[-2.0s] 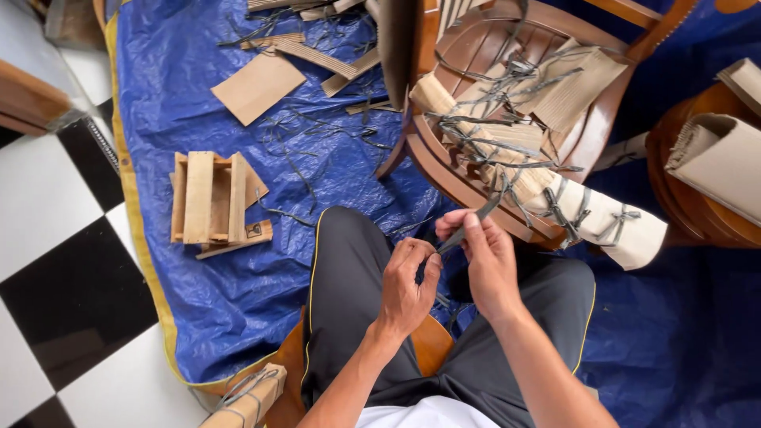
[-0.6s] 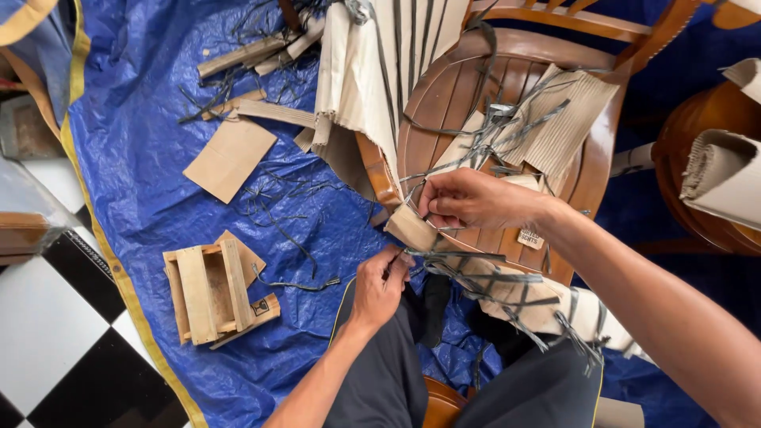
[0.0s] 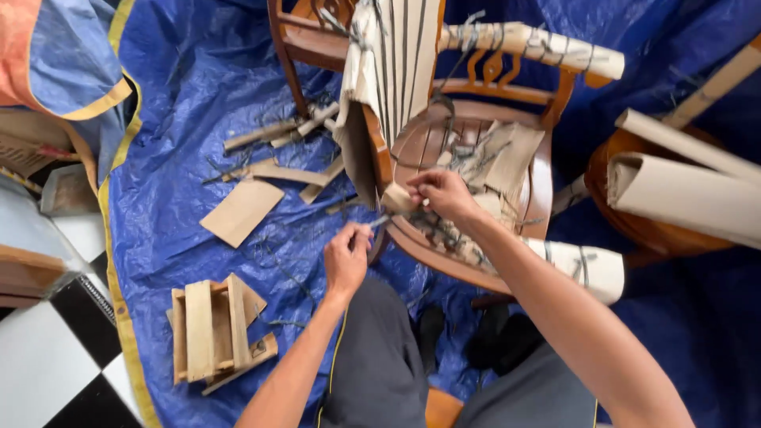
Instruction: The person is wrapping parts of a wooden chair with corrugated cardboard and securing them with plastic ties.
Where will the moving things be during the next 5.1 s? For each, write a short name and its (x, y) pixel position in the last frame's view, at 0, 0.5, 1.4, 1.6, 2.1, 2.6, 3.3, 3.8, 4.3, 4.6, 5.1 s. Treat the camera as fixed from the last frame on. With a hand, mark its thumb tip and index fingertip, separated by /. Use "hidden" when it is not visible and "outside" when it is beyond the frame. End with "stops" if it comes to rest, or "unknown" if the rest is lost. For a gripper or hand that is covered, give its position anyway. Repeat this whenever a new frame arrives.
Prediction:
gray plastic tie: (386, 219) (386, 215) (390, 187) (382, 188) (394, 189) (389, 194) (405, 196) (399, 202) (380, 184) (387, 195) (389, 197)
left hand: (365, 225)/(368, 235) (372, 220)/(366, 225) (395, 175)/(386, 175) (388, 164)/(381, 169) (389, 200)/(392, 188) (385, 199)/(386, 199) (376, 202)/(380, 210) (375, 203)/(379, 212) (379, 205)/(380, 212) (389, 189)/(384, 189) (386, 197)/(382, 195)
right hand: (420, 190)/(407, 187) (406, 208)/(398, 203) (393, 195)/(390, 188) (390, 206)/(386, 197) (400, 205)/(400, 201) (397, 208)/(392, 196) (416, 179)/(416, 190) (405, 190)/(412, 192) (399, 194)/(396, 192) (395, 204)/(395, 197) (396, 189)/(398, 198)

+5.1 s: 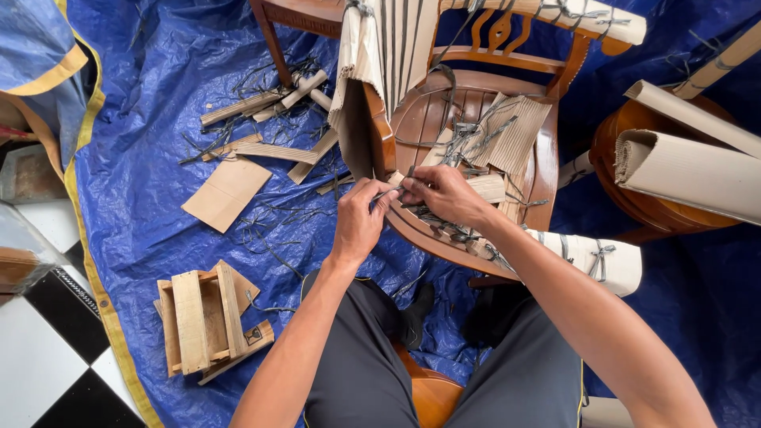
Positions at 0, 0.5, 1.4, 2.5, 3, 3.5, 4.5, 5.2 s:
left hand: (396, 193)/(391, 190) (399, 197)/(401, 176) (397, 189)/(399, 180) (354, 281)/(358, 274) (366, 280)/(369, 274) (364, 278)/(368, 274) (359, 279)/(363, 275) (357, 282)/(362, 277)
right hand: (405, 183)/(407, 192) (406, 191)/(404, 197) (407, 191)/(413, 182) (562, 291)/(607, 242) (558, 266)/(565, 232) (549, 274)/(566, 237) stops

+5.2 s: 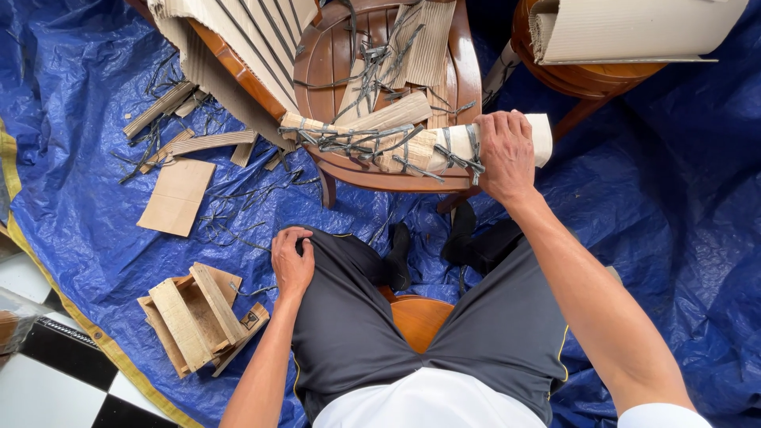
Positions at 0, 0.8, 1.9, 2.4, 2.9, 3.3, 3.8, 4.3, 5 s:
wooden armchair wrapped in cardboard: (378, 83) (378, 83) (375, 93) (377, 73) (379, 54) stops
left hand: (305, 240)/(307, 235) (304, 251)/(307, 245) (281, 230)/(284, 231) (278, 301)/(281, 299) (217, 319)/(219, 316) (206, 254)/(183, 266) (172, 169)/(176, 171) (38, 91)/(42, 92) unknown
right hand: (475, 168)/(478, 121) (483, 161)/(480, 121) (492, 191)/(497, 150) unknown

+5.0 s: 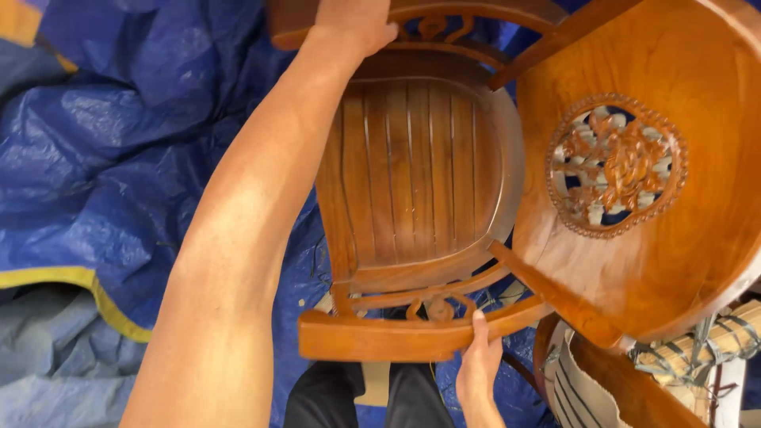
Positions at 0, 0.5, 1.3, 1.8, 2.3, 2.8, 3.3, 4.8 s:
wooden armchair wrapped in cardboard: (654, 374) (654, 374) (654, 374) (654, 374) (654, 374) (654, 374) (654, 374) outside
bare wooden armchair with carved back: (446, 172) (430, 173) (374, 196) (391, 211) (417, 235) (408, 254) (490, 360) outside
right hand: (481, 318)/(483, 310) (497, 311)/(497, 314) (479, 346)/(481, 343) (464, 324)/(467, 328) (457, 325)/(456, 327) (445, 334)/(447, 336) (423, 338)/(425, 330) outside

